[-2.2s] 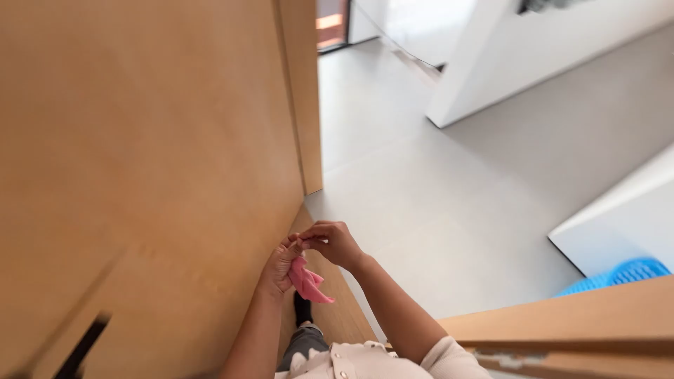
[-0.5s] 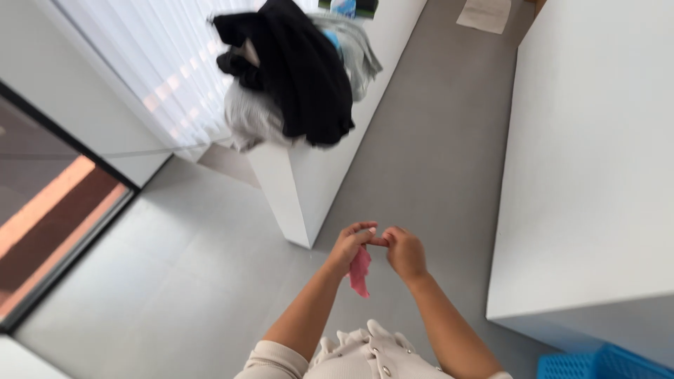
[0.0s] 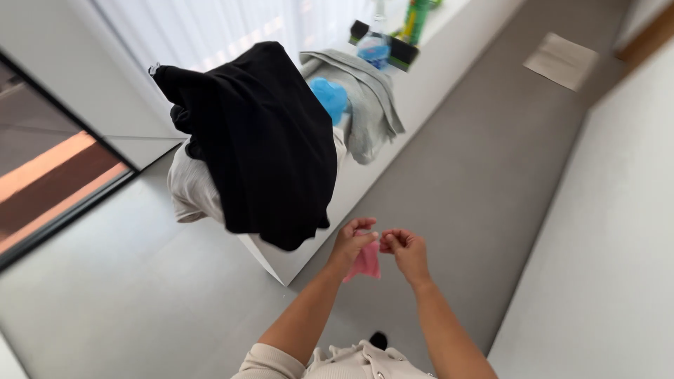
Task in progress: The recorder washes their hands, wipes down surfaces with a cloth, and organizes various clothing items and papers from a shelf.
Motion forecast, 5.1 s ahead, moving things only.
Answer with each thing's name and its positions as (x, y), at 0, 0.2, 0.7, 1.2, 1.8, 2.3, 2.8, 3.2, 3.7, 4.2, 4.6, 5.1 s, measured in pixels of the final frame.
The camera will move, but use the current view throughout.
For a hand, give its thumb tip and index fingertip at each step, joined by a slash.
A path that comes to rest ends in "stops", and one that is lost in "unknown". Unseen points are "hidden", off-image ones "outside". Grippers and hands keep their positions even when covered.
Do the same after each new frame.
small pink cloth: (365, 260) (384, 206) (358, 112) (318, 118) (344, 106) (379, 148) (390, 152) (394, 147) (414, 141) (411, 147) (394, 173) (359, 189)
left hand: (375, 234)/(374, 222) (386, 204)/(387, 185) (355, 94)/(358, 84) (290, 97)/(289, 95) (318, 92)/(324, 82) (368, 109)/(366, 110) (375, 115)/(376, 122) (370, 114)/(375, 116) (403, 104)/(407, 111) (392, 113)/(393, 117) (366, 148)/(363, 147) (328, 140)/(309, 136)
right hand: (389, 236)/(384, 238) (397, 183)/(392, 183) (359, 109)/(354, 105) (331, 121)/(327, 120) (341, 121)/(340, 117) (369, 102)/(367, 104) (388, 112)/(387, 106) (383, 116)/(379, 108) (411, 102)/(410, 100) (401, 101)/(400, 102) (338, 134)/(335, 135) (337, 75)/(326, 72)

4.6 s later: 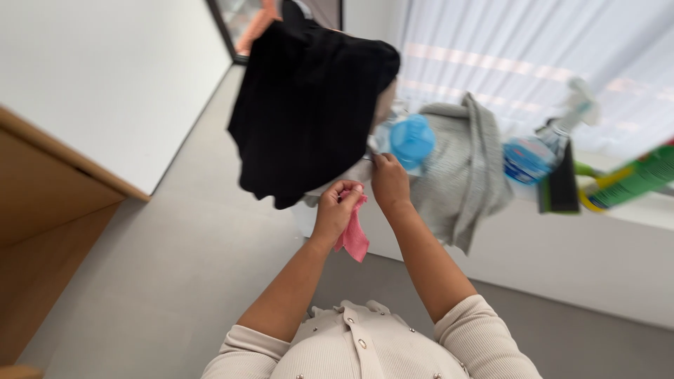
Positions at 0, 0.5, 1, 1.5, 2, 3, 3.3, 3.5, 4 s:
small pink cloth: (354, 232) (246, 173) (241, 164) (247, 154) (208, 179) outside outside outside outside
black garment: (311, 107) (311, 107) (306, 120) (289, 108) (294, 99) hidden hidden hidden hidden
left hand: (358, 188)/(362, 187) (262, 117)/(255, 100) (288, 108)/(265, 78) (247, 74)/(244, 65) (162, 154)/(182, 150) outside outside outside outside
right hand: (374, 162)/(372, 160) (369, 99)/(371, 91) (315, 79)/(325, 60) (292, 56)/(308, 27) (190, 171)/(180, 145) outside outside outside outside

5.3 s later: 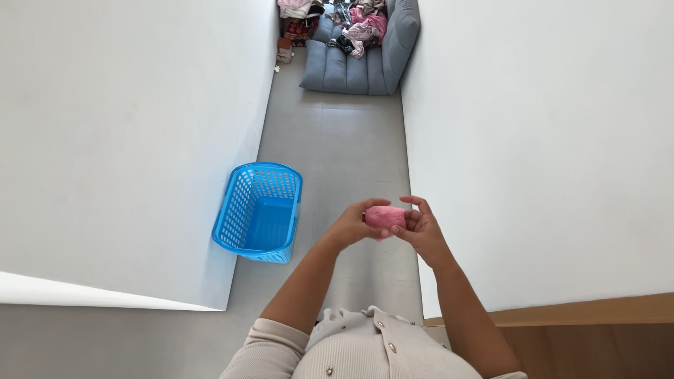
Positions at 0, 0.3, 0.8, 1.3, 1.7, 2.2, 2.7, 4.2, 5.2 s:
small pink cloth: (384, 218) (382, 228) (379, 228) (320, 197) (358, 211) (454, 275) outside outside outside
left hand: (386, 233)/(388, 204) (376, 236)/(378, 215) (372, 219)/(370, 213) (315, 181)/(315, 181) (357, 208)/(356, 198) (449, 263)/(460, 248) outside outside outside
right hand: (392, 225)/(402, 200) (386, 229)/(388, 215) (382, 225)/(389, 226) (338, 200)/(346, 188) (353, 205)/(359, 204) (467, 290)/(471, 279) outside outside outside

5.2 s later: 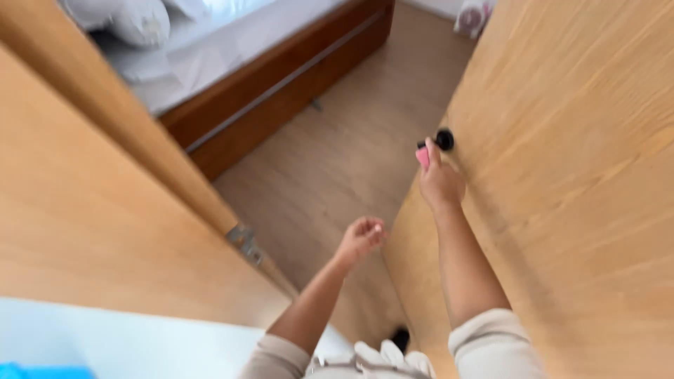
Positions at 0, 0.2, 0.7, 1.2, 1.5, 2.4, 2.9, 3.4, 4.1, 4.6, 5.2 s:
small pink cloth: (422, 157) (392, 175) (425, 151) (484, 132) (458, 94) (477, 13) outside outside outside outside outside
wooden door with black handle: (558, 205) (537, 229) (593, 182) (653, 153) (648, 123) hidden hidden hidden hidden hidden hidden
left hand: (381, 228)/(382, 226) (377, 229)/(380, 225) (416, 185)/(418, 181) (456, 155)/(459, 154) (456, 113)/(459, 111) (472, 13)/(474, 14) outside outside outside outside outside
right hand: (423, 169)/(429, 144) (393, 183)/(398, 159) (426, 154)/(435, 149) (485, 135)/(496, 138) (456, 86)/(461, 88) (483, 5)/(481, 9) outside outside outside unknown

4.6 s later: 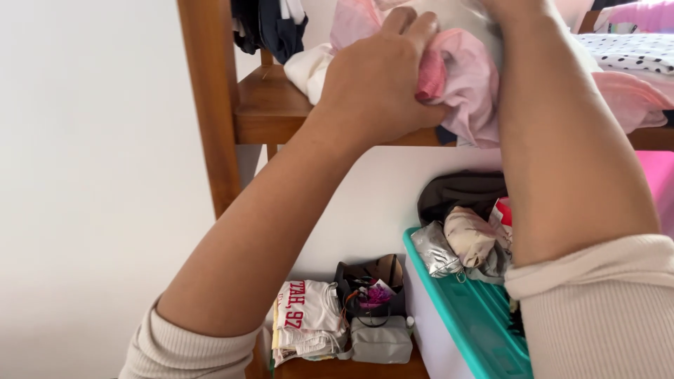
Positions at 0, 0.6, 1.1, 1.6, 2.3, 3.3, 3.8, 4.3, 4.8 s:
small pink cloth: (430, 76) outside outside (350, 22) (387, 345) (416, 326) (406, 336) (410, 335) (393, 352)
pale pink and white fabric bundle: (448, 65) (515, 31) (485, 29) (426, 32) (491, 87) hidden hidden hidden hidden
paper with colorful drawings: hidden outside outside outside (455, 345) (488, 317) (495, 344) (455, 353) (427, 371)
left hand: (446, 111)/(431, 11) outside outside (356, 70)/(333, 36) (400, 354)/(406, 336) (434, 330)/(431, 331) (426, 340)/(415, 325) (425, 339)/(415, 319) (405, 370)/(406, 351)

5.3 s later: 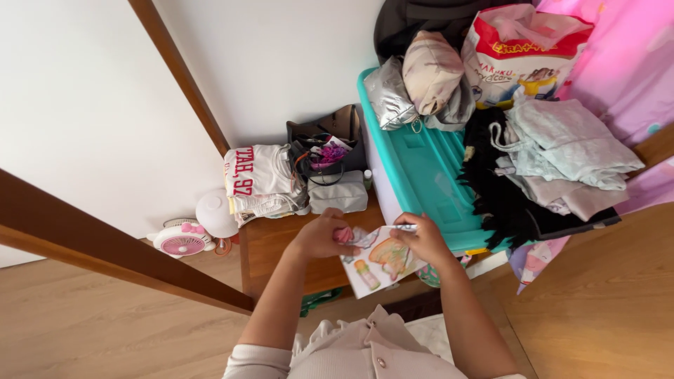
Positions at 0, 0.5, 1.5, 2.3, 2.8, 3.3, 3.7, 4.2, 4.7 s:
small pink cloth: (342, 235) (343, 239) (425, 163) (454, 100) (474, 58) (467, 58) (471, 57) (468, 93) (418, 162)
paper with colorful drawings: (381, 259) (377, 263) (455, 149) (461, 128) (466, 117) (479, 101) (460, 105) (453, 125) hidden
beige drawstring pouch: (432, 72) (432, 72) (432, 72) (449, 37) (447, 29) (445, 28) (448, 28) (450, 44) (446, 57)
left hand: (356, 251)/(351, 231) (354, 264)/(347, 253) (439, 159)/(432, 171) (482, 69)/(479, 70) (477, 57)/(474, 51) (469, 60)/(468, 48) (474, 62)/(473, 50) (464, 95)/(471, 87) (430, 156)/(419, 149)
right hand: (390, 230)/(396, 228) (388, 247)/(389, 233) (465, 158)/(469, 152) (471, 137)/(472, 133) (475, 132)/(481, 126) (484, 102)/(492, 92) (466, 107)/(468, 100) (443, 125)/(458, 119) (438, 168)/(434, 163)

